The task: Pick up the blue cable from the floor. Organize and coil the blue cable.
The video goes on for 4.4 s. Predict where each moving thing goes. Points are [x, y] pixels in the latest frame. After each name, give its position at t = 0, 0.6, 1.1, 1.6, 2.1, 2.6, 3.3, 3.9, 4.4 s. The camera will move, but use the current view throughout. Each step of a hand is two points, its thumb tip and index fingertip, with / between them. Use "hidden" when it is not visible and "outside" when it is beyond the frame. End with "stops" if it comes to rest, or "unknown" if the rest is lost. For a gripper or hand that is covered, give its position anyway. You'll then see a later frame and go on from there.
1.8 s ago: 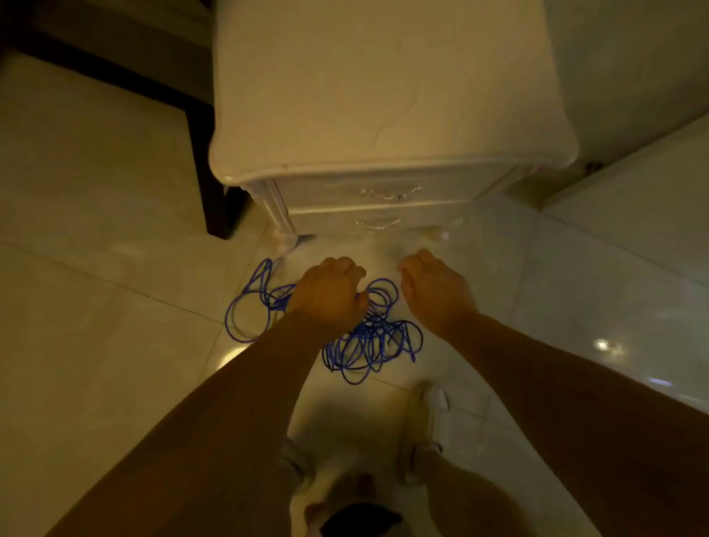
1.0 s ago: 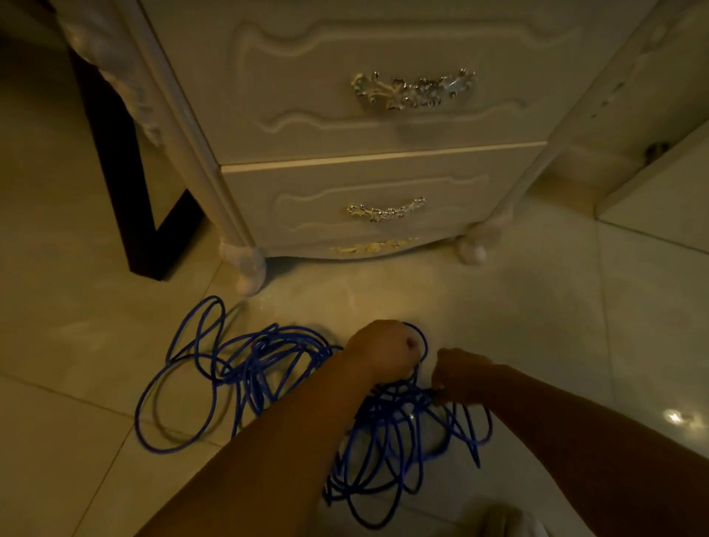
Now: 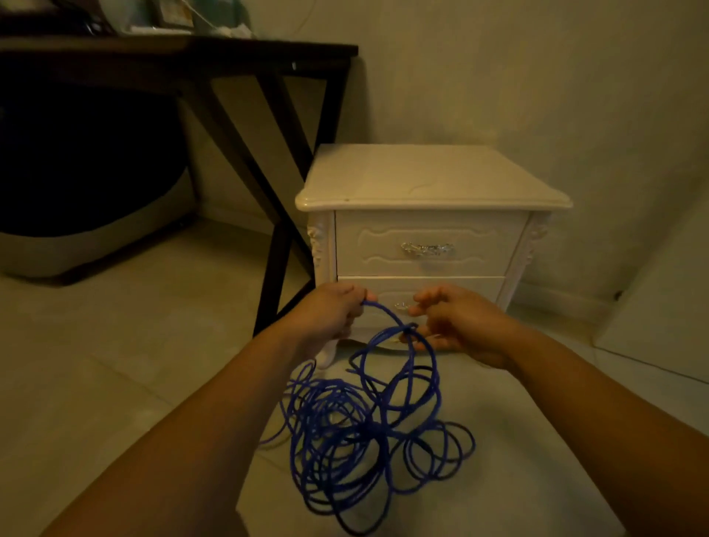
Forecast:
blue cable: [366, 426] [365, 399] [361, 383] [369, 395] [363, 397] [361, 397] [362, 391] [367, 392] [370, 388]
left hand: [364, 290]/[378, 304] [370, 303]/[375, 334] [336, 292]/[350, 305] [346, 249]/[364, 257] [325, 255]/[336, 267] [358, 257]/[360, 286] [324, 272]/[334, 275] [355, 265]/[358, 291] [347, 263]/[369, 272]
right hand: [422, 315]/[410, 300] [392, 287]/[395, 291] [423, 261]/[410, 264] [406, 257]/[394, 269] [394, 273]/[383, 288] [380, 263]/[370, 284] [376, 270]/[361, 270] [378, 283]/[362, 280] [400, 261]/[390, 270]

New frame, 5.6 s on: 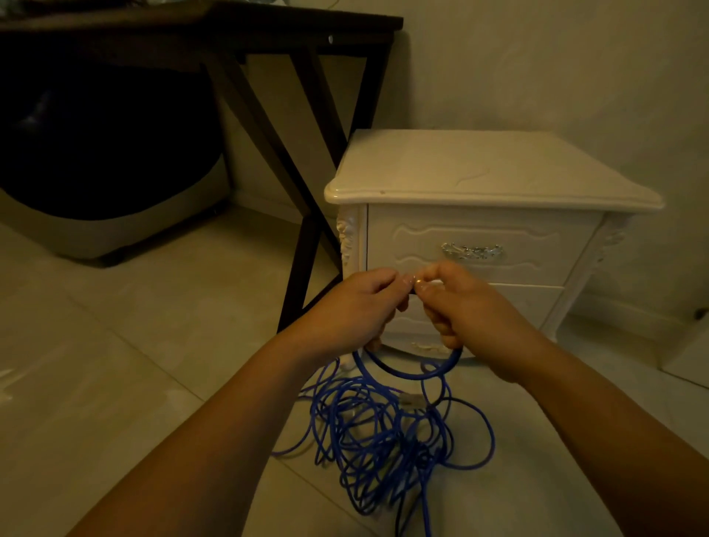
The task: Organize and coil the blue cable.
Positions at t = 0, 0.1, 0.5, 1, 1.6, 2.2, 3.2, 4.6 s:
left hand: [408, 273]/[404, 307] [406, 273]/[403, 306] [355, 242]/[365, 267] [361, 244]/[372, 270] [386, 244]/[388, 278] [346, 249]/[360, 275] [370, 245]/[363, 285] [358, 249]/[368, 280]
right hand: [417, 278]/[406, 290] [416, 273]/[402, 278] [442, 261]/[414, 303] [437, 276]/[418, 288] [457, 245]/[414, 295] [422, 294]/[397, 308] [419, 282]/[402, 333] [435, 266]/[414, 284]

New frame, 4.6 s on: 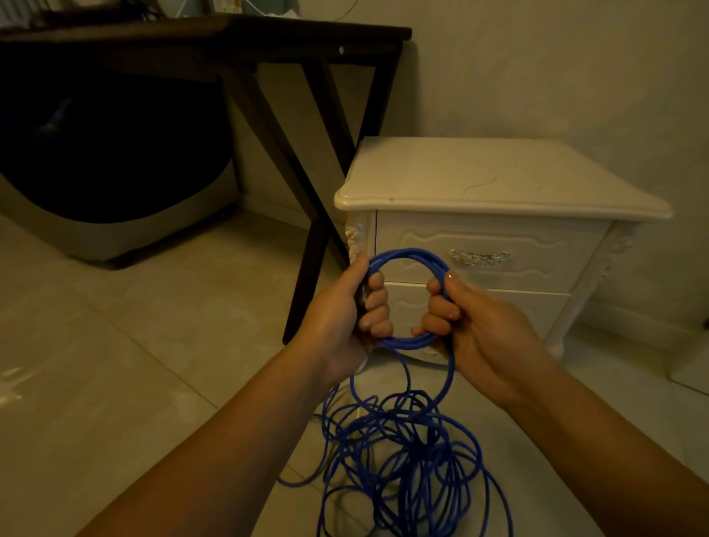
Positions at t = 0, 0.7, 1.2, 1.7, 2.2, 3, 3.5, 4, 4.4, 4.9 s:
blue cable: [408, 426] [411, 433] [406, 427] [405, 424] [405, 407] [397, 393] [409, 404] [412, 396] [400, 402] [389, 415]
left hand: [369, 255]/[379, 286] [398, 262]/[391, 298] [351, 251]/[363, 287] [399, 279]/[403, 302] [378, 248]/[383, 275] [369, 248]/[390, 272] [433, 356]/[438, 350] [407, 322]/[423, 345] [391, 281]/[413, 293] [402, 290]/[403, 302]
right hand: [445, 272]/[424, 290] [417, 303]/[404, 318] [424, 289]/[402, 296] [418, 285]/[405, 300] [432, 266]/[403, 306] [431, 271]/[412, 277] [459, 258]/[455, 265] [481, 262]/[489, 265] [432, 311]/[428, 328] [413, 304]/[398, 314]

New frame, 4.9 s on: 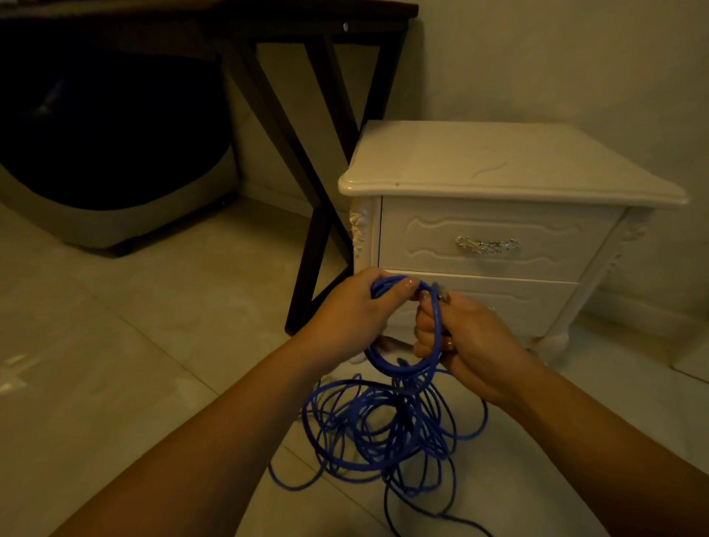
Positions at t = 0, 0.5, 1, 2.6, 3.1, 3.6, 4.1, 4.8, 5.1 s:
blue cable: [397, 404] [392, 369] [379, 363] [406, 396] [399, 400] [392, 403] [402, 411] [411, 415] [403, 409]
left hand: [411, 277]/[411, 290] [348, 231]/[346, 258] [364, 224]/[363, 253] [438, 314]/[442, 326] unknown
right hand: [421, 292]/[407, 302] [476, 312]/[475, 285] [423, 309]/[445, 255] [456, 332]/[456, 326] unknown

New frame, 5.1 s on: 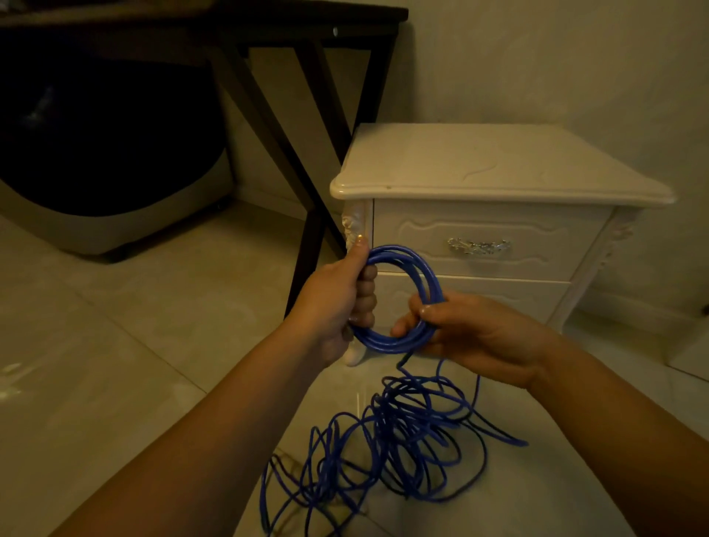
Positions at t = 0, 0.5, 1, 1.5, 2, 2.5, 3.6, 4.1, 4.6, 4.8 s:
blue cable: [393, 412] [387, 422] [390, 413] [401, 422] [433, 416] [442, 399] [416, 391] [413, 426] [394, 431] [392, 426]
left hand: [365, 237]/[371, 274] [377, 236]/[396, 280] [374, 226]/[366, 268] [378, 246]/[402, 289] [455, 395]/[425, 408] [420, 373]/[409, 364] [420, 339]/[415, 333] [412, 314]/[413, 304] [411, 332]/[418, 351] [420, 322]/[422, 338]
right hand: [410, 309]/[409, 315] [410, 269]/[406, 294] [426, 252]/[394, 287] [444, 245]/[435, 288] [502, 223]/[504, 262] [549, 207]/[556, 251] [534, 216]/[536, 258] [414, 299]/[438, 328] [425, 304]/[409, 350] [400, 301]/[389, 342]

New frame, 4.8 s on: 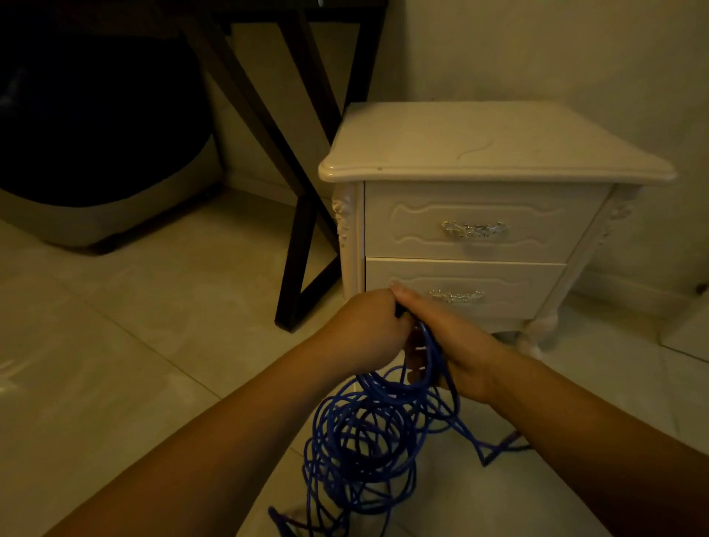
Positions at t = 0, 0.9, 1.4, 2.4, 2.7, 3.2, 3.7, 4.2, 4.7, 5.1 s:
blue cable: [385, 415] [401, 403] [408, 404] [404, 399] [406, 399] [408, 392] [403, 380] [393, 380] [397, 382] [400, 382]
left hand: [413, 308]/[415, 325] [346, 223]/[363, 250] [403, 243]/[402, 281] [365, 244]/[393, 253] [386, 239]/[403, 284] [394, 248]/[400, 274] [363, 219]/[374, 244] [347, 215]/[367, 238] [365, 214]/[404, 265] [415, 231]/[415, 289]
right hand: [392, 287]/[381, 330] [378, 299]/[375, 290] [407, 277]/[402, 282] [428, 231]/[432, 270] [393, 247]/[402, 289] [427, 223]/[406, 264] [437, 226]/[429, 255] [400, 263]/[386, 253] [425, 213]/[413, 255] [417, 221]/[406, 251]

